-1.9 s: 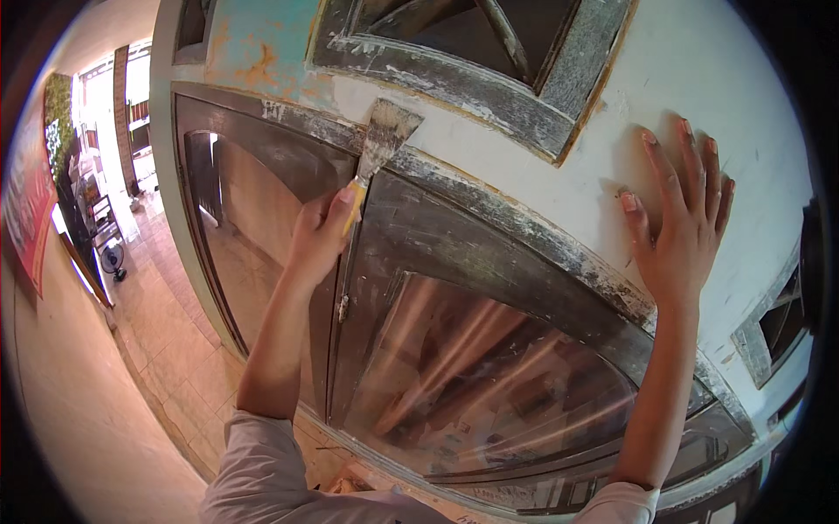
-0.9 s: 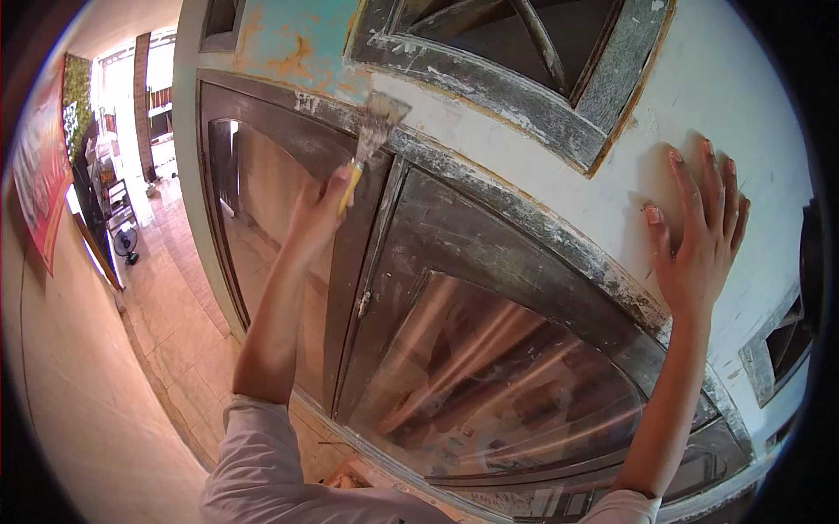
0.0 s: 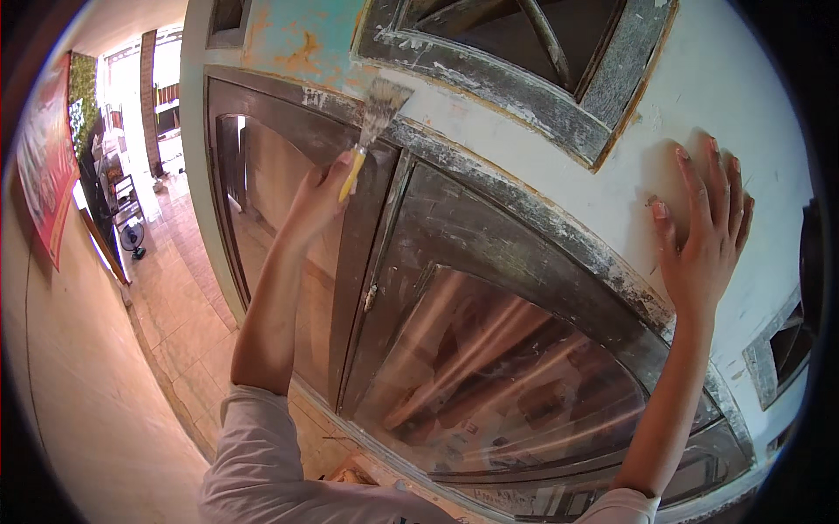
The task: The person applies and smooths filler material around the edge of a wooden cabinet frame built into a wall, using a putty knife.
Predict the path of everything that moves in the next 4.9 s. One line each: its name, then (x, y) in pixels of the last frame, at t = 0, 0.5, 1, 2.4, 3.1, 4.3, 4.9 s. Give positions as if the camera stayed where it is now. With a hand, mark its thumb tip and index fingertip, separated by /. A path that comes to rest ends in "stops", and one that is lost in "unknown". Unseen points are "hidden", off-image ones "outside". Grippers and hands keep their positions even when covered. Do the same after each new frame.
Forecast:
yellow-handled putty knife: (368, 135) (364, 123) (331, 118) (442, 202) (470, 201) (498, 237) (541, 234)
left hand: (345, 150)/(353, 182) (343, 138)/(343, 174) (311, 130)/(314, 164) (414, 219)/(422, 246) (455, 230)/(451, 261) (486, 266)/(479, 287) (528, 266)/(510, 288)

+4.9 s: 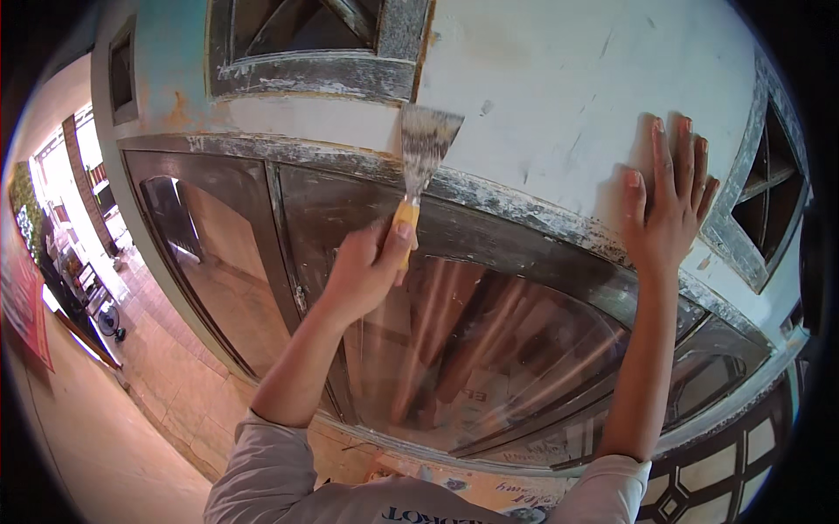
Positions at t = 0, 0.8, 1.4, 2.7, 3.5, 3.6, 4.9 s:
yellow-handled putty knife: (414, 187) (431, 213) (468, 218) (523, 208) (543, 274) (542, 275) (545, 304)
left hand: (406, 222)/(406, 249) (428, 249)/(429, 270) (462, 251)/(461, 274) (517, 245)/(503, 270) (543, 296)/(534, 311) (542, 301)/(532, 315) (534, 338)/(533, 339)

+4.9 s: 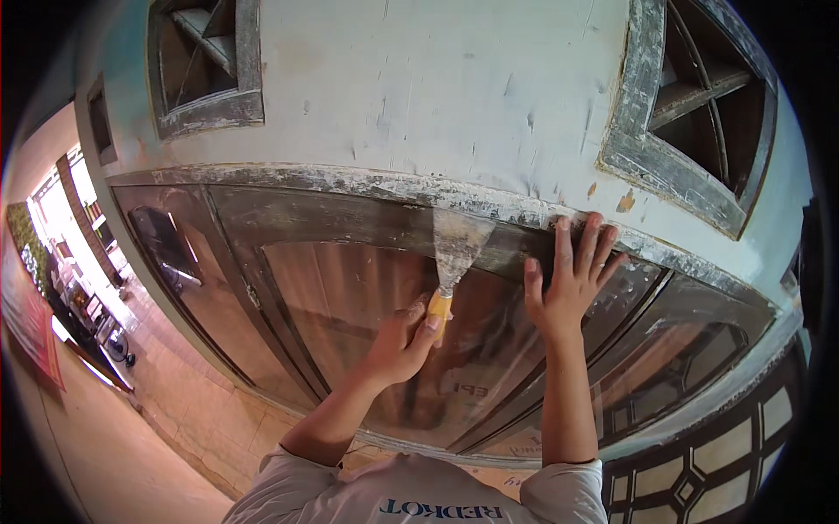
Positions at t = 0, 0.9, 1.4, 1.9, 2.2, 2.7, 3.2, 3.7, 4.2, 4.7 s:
yellow-handled putty knife: (448, 279) (503, 250) (499, 242) (550, 257) (510, 269) (501, 270) (531, 249) (559, 244) (579, 210) (590, 167)
left hand: (435, 314)/(444, 317) (284, 122)/(276, 91) (288, 125)/(281, 90) (306, 133)/(301, 90) (411, 162)/(422, 104) (415, 165)/(423, 110) (408, 166)/(418, 111) (447, 79)/(466, 18) (463, 55)/outside (455, 51)/outside
right hand: (533, 260)/(559, 220) (518, 277)/(526, 246) (511, 265)/(521, 232) (550, 280)/(537, 276) (520, 301)/(490, 289) (496, 298)/(468, 289) (521, 286)/(502, 272) (551, 297)/(548, 256) (571, 265)/(556, 241) (585, 227)/(570, 202)

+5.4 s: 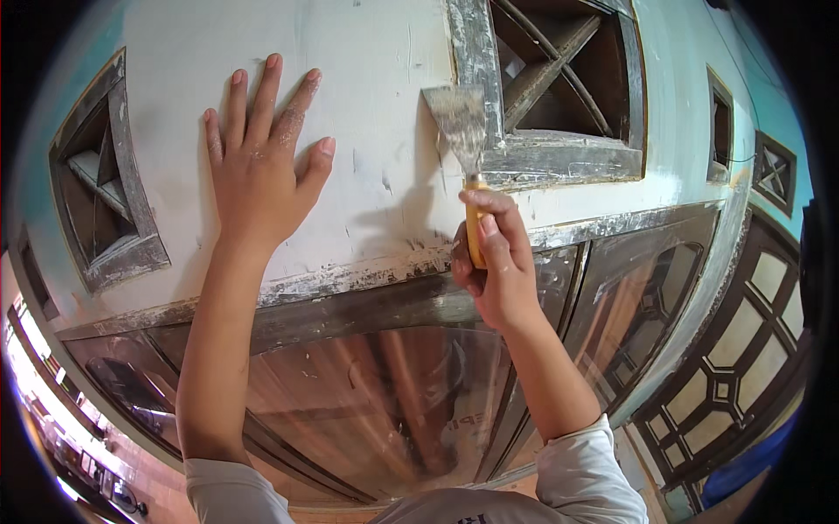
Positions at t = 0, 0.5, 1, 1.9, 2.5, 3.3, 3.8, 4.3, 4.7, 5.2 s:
yellow-handled putty knife: (469, 170) (471, 161) (475, 123) (469, 35) (468, 266) (528, 303) (598, 263) (624, 255) (641, 234) (663, 214)
right hand: (486, 218)/(460, 199) (480, 200)/(456, 182) (494, 165)/(467, 148) (491, 57)/(458, 43) (468, 311)/(451, 289) (514, 339)/(538, 296) (593, 288)/(600, 270) (620, 273)/(625, 259) (638, 264)/(645, 236) (657, 244)/(661, 221)

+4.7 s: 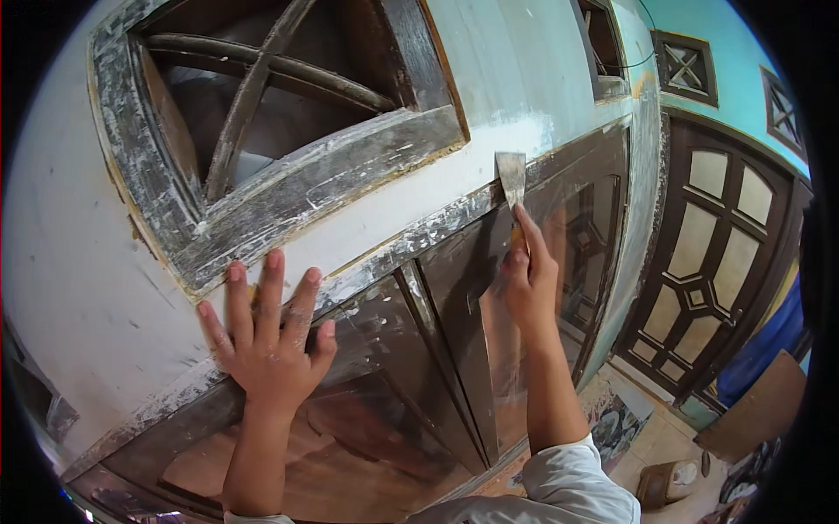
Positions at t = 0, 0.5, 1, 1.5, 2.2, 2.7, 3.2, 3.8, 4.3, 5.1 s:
yellow-handled putty knife: (515, 203) (540, 165) (543, 171) (519, 217) (475, 228) (466, 225) (448, 230) (458, 234) (438, 213) (472, 207)
right hand: (523, 243)/(522, 204) (543, 207)/(541, 175) (547, 207)/(543, 181) (528, 249)/(522, 218) (498, 268)/(486, 227) (476, 266)/(475, 218) (457, 245)/(409, 257) (482, 235)/(440, 230) (456, 219)/(415, 207) (494, 218)/(454, 217)

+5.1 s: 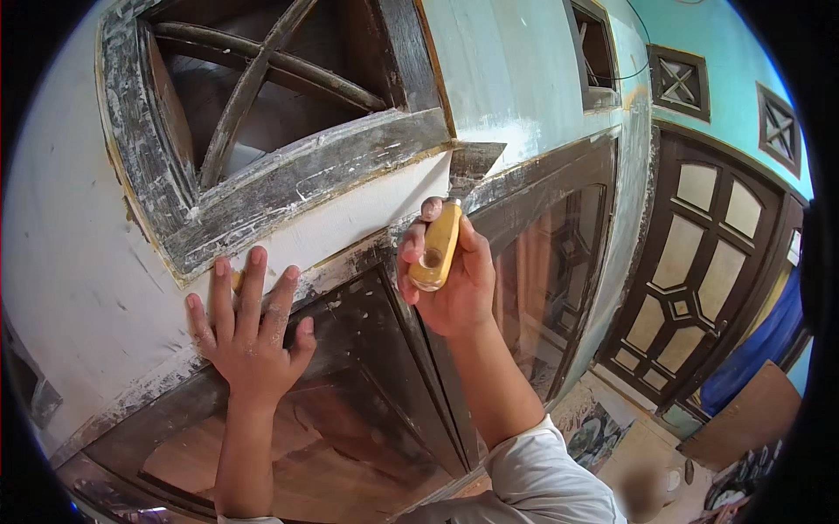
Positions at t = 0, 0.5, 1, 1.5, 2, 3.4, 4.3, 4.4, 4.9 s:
yellow-handled putty knife: (452, 207) (456, 266) (482, 249) (459, 248) (487, 200) (492, 174) (418, 250) (452, 244) (339, 251)
left hand: (298, 314)/(285, 268) (298, 312)/(286, 266) (300, 313)/(291, 269) (297, 311)/(284, 264) (292, 331)/(286, 282) unknown
right hand: (474, 218)/(434, 216) (464, 283)/(447, 278) (481, 281)/(489, 259) (465, 275)/(472, 257) (486, 236)/(492, 224) (504, 209)/(507, 197) (438, 282)/(438, 259) (466, 273)/(463, 249) (400, 259)/(383, 232)

